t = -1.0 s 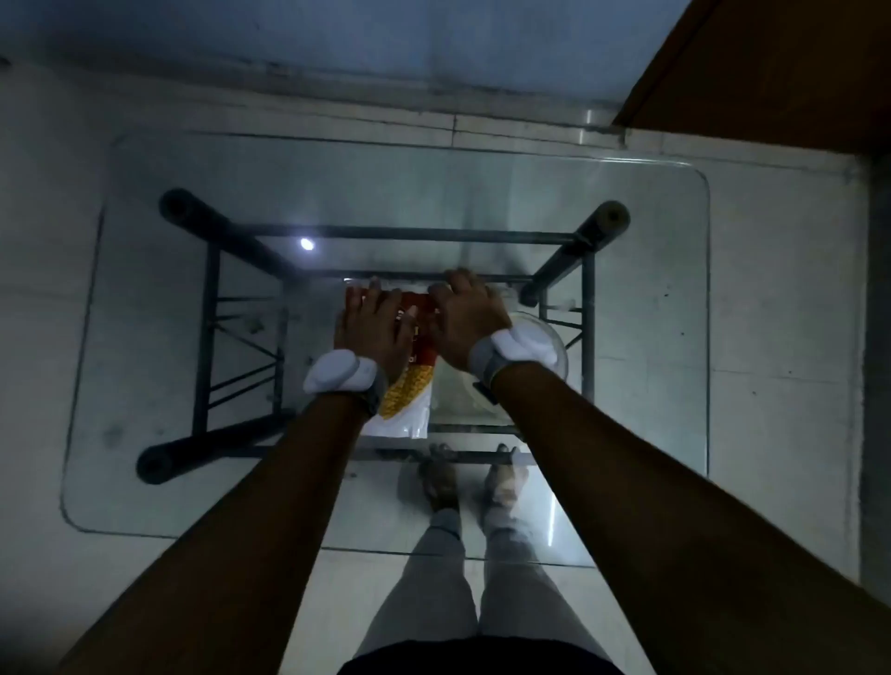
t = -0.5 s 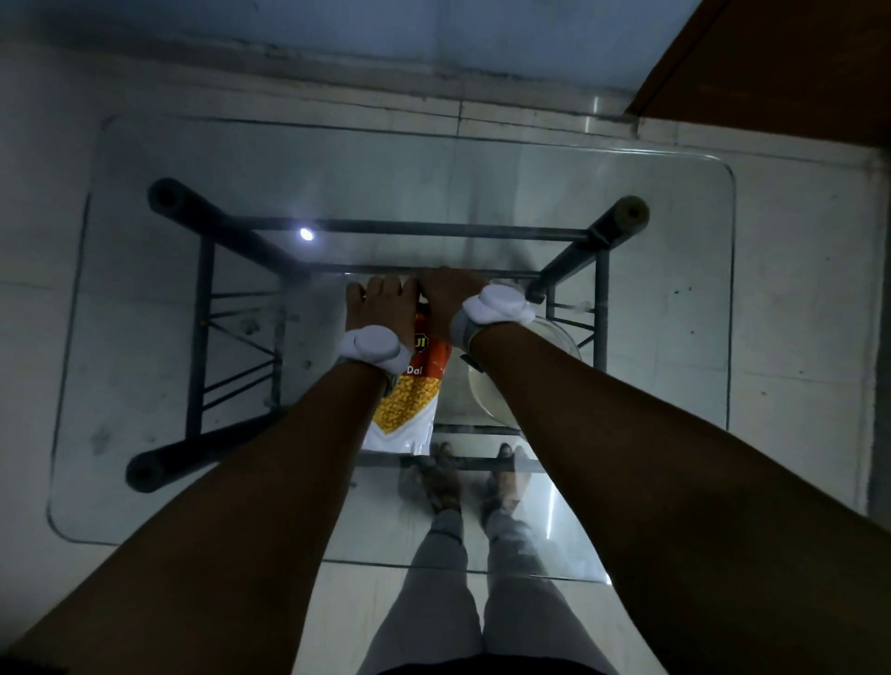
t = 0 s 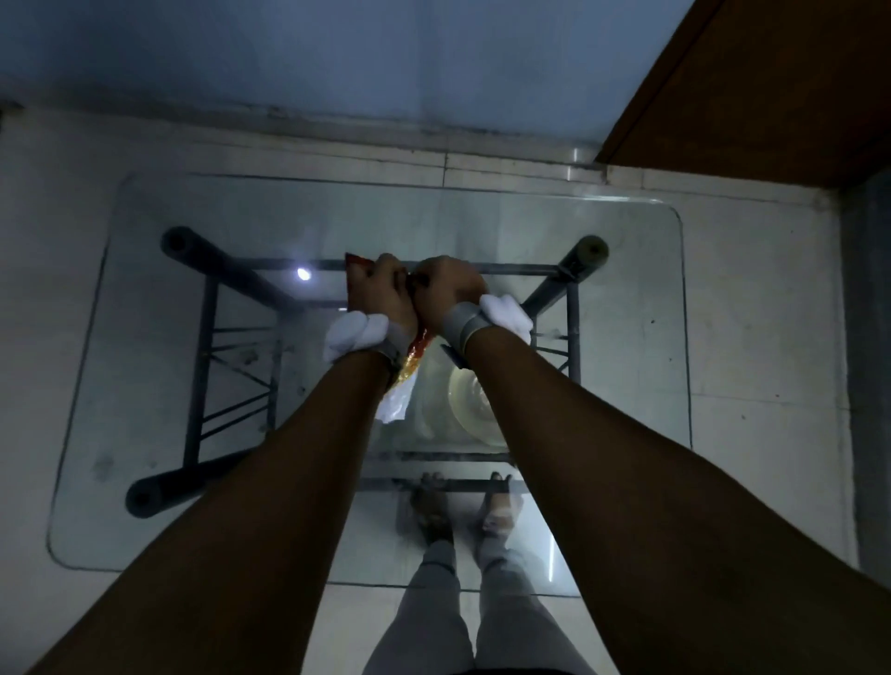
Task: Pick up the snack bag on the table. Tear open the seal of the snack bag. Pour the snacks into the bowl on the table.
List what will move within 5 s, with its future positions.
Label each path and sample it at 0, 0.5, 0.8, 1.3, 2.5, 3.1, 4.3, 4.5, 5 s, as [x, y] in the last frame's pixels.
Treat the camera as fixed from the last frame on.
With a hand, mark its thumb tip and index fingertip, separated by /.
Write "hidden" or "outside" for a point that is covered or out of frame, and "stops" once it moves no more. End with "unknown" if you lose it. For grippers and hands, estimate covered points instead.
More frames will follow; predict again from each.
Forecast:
red and white snack bag: [400, 348] [449, 271] [502, 255] [505, 258] [546, 274] [604, 335] [573, 384] [564, 384] [519, 377]
left hand: [405, 279]/[403, 279] [438, 245]/[437, 226] [485, 244]/[503, 232] [501, 259]/[500, 228] [541, 303]/[551, 223] [628, 343]/[601, 303] [537, 432]/[518, 357] [522, 421]/[509, 361] [511, 426]/[470, 355]
right hand: [408, 270]/[413, 289] [454, 237]/[451, 242] [501, 219]/[496, 235] [518, 228]/[505, 229] [582, 229]/[557, 219] [632, 330]/[573, 333] [609, 360]/[612, 366] [605, 355]/[623, 368] [507, 386]/[548, 333]

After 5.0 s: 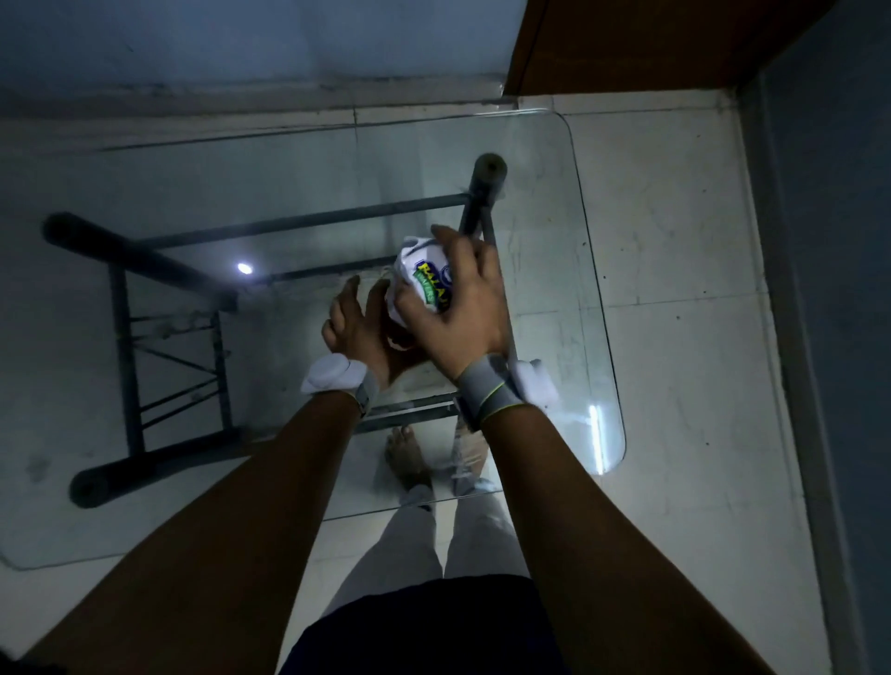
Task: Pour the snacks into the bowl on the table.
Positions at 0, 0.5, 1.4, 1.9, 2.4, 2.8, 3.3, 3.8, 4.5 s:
red and white snack bag: [422, 285] [397, 283] [407, 282] [411, 293] [404, 291] [400, 273] [470, 263] [420, 224] [400, 225]
left hand: [429, 338]/[382, 282] [342, 284]/[379, 241] [376, 268]/[419, 264] [424, 315]/[423, 276] [395, 282]/[437, 285] [388, 291]/[418, 264] [457, 323]/[415, 256] [336, 171]/[344, 225] [377, 218]/[314, 240]
right hand: [398, 287]/[432, 231] [362, 314]/[417, 213] [394, 310]/[408, 219] [400, 320]/[396, 241] [393, 316]/[396, 241] [387, 293]/[401, 225] [519, 198]/[534, 218] [473, 177]/[479, 213] [449, 211]/[472, 213]

